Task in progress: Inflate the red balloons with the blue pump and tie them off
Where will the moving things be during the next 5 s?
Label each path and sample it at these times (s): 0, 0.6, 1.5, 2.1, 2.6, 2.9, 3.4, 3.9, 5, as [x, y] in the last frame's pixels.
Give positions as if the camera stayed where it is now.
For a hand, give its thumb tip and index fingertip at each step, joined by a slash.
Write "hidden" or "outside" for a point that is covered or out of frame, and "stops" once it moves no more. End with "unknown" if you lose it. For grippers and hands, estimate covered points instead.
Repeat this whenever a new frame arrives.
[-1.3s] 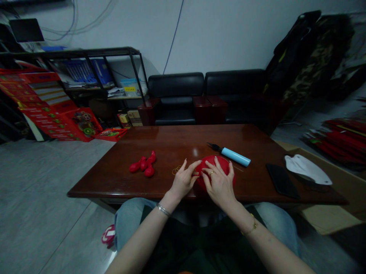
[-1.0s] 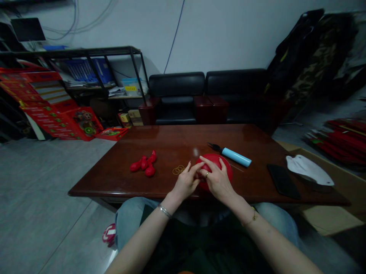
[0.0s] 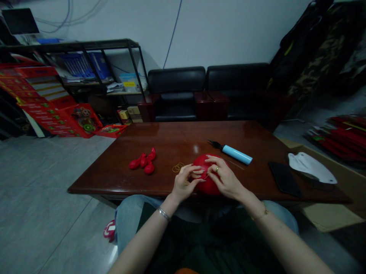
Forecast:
inflated red balloon: [209, 174] [209, 169] [212, 170] [213, 167] [212, 166] [210, 167] stops
yellow rubber band: hidden [204, 172] [208, 171] [203, 180] hidden hidden hidden hidden hidden
left hand: [202, 179]/[198, 168] [204, 176]/[202, 170] [209, 181]/[204, 178] [204, 181]/[202, 173] [206, 180]/[201, 175] [205, 176]/[205, 174] [206, 182]/[211, 181] [191, 195]/[196, 196] [199, 177]/[199, 172]
right hand: [210, 173]/[209, 175] [212, 164]/[208, 154] [215, 163]/[213, 153] [203, 184]/[198, 172] [204, 178]/[198, 178] [204, 175]/[204, 181] [207, 177]/[204, 182] [203, 181]/[199, 182] [201, 174]/[196, 173]

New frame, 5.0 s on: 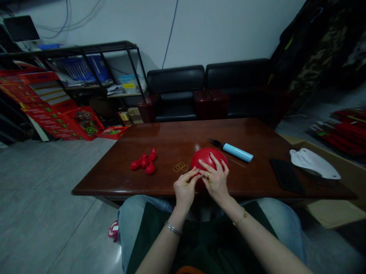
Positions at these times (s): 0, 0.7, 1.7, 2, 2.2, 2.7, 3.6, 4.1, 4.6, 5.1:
inflated red balloon: [209, 166] [209, 166] [210, 163] [208, 163] [207, 163] [206, 163] [202, 165] [200, 166] [199, 171] [199, 172]
yellow rubber band: hidden hidden [203, 170] hidden hidden hidden hidden hidden [195, 179] hidden
left hand: [199, 175]/[199, 170] [195, 177]/[205, 171] [200, 171]/[199, 170] [205, 175]/[203, 175] [200, 172]/[201, 171] [203, 178]/[203, 176] [200, 178]/[200, 179] [196, 178]/[194, 177] [186, 171]/[188, 164] [202, 179]/[201, 167]
right hand: [201, 173]/[196, 172] [204, 167]/[196, 168] [198, 174]/[198, 161] [202, 172]/[197, 167] [203, 171]/[198, 171] [201, 175]/[199, 178] [200, 180]/[198, 182] [202, 179]/[198, 182] [201, 175]/[199, 172] [202, 177]/[198, 166]

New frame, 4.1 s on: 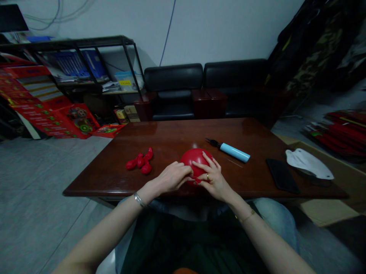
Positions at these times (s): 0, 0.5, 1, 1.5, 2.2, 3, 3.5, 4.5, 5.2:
inflated red balloon: [197, 167] [195, 172] [196, 173] [202, 172] [205, 177] [215, 171] [203, 167] [198, 169] [200, 168]
yellow rubber band: hidden [191, 180] hidden hidden [200, 178] hidden hidden hidden hidden
left hand: [192, 179]/[191, 178] [182, 172]/[184, 165] [198, 180]/[198, 168] [198, 179]/[202, 181] [193, 168]/[194, 167] [203, 171]/[201, 165] [198, 171]/[198, 170] [195, 178]/[193, 179] [192, 173]/[190, 170]
right hand: [198, 180]/[195, 183] [198, 176]/[195, 173] [199, 178]/[195, 167] [210, 175]/[201, 171] [207, 185]/[206, 190] [201, 173]/[200, 160] [204, 174]/[200, 175] [203, 178]/[199, 180] [204, 175]/[199, 176]

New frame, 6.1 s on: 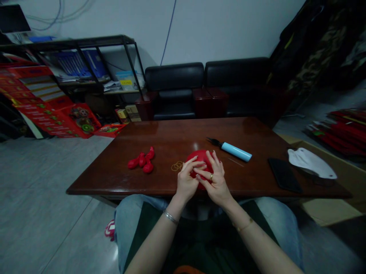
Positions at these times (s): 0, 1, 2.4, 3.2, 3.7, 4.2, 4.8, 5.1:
inflated red balloon: [200, 169] [208, 169] [207, 167] [208, 168] [210, 169] stops
left hand: [200, 172]/[203, 165] [202, 175]/[203, 166] [200, 176]/[204, 162] [204, 180]/[206, 162] [205, 180]/[205, 162] [206, 180]/[205, 163] [202, 180]/[204, 170] [203, 177]/[196, 168]
right hand: [199, 177]/[194, 170] [208, 180]/[203, 173] [213, 175]/[201, 172] [210, 173]/[208, 176] [212, 175]/[206, 174] [212, 176]/[207, 176] [212, 179]/[209, 181] [218, 175]/[213, 177]

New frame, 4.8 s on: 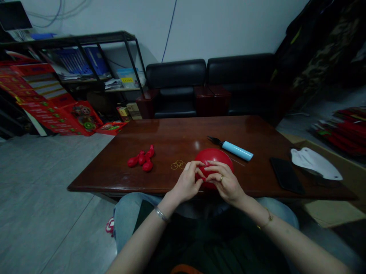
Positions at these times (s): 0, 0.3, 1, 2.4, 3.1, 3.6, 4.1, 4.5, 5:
inflated red balloon: [214, 168] [211, 169] [215, 169] [205, 168] [204, 169] [205, 171] [209, 173] [208, 172] [211, 167]
left hand: [201, 180]/[204, 169] [202, 176]/[196, 167] [199, 177]/[198, 167] [194, 192]/[201, 194] [189, 194]/[199, 194] [201, 190]/[196, 155] [201, 190]/[200, 158] [199, 186]/[200, 158] [199, 179]/[205, 156]
right hand: [212, 179]/[208, 181] [218, 175]/[213, 177] [206, 177]/[203, 178] [208, 186]/[219, 153] [204, 172]/[210, 150] [208, 181]/[213, 153] [214, 191]/[223, 155] [212, 187]/[221, 156] [215, 181]/[226, 154]

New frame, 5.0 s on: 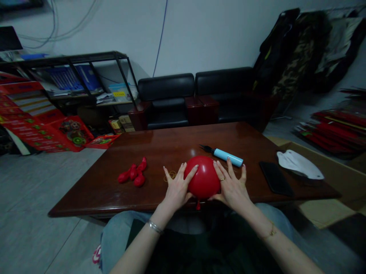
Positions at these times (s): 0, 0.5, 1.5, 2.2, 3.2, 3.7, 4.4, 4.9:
inflated red balloon: [202, 177] [213, 169] [256, 152] [271, 145] [300, 146] [296, 151] [291, 151] [284, 149]
left hand: [192, 190]/[195, 166] [202, 181]/[208, 158] [241, 163]/[253, 140] [254, 152]/[269, 132] [277, 156]/[299, 133] [282, 164]/[294, 136] unknown
right hand: [208, 192]/[215, 163] [217, 183]/[229, 157] [256, 166]/[278, 143] [271, 156]/[293, 137] [296, 159]/[328, 140] [293, 166]/[323, 144] [290, 165]/[317, 142] [285, 164]/[306, 142]

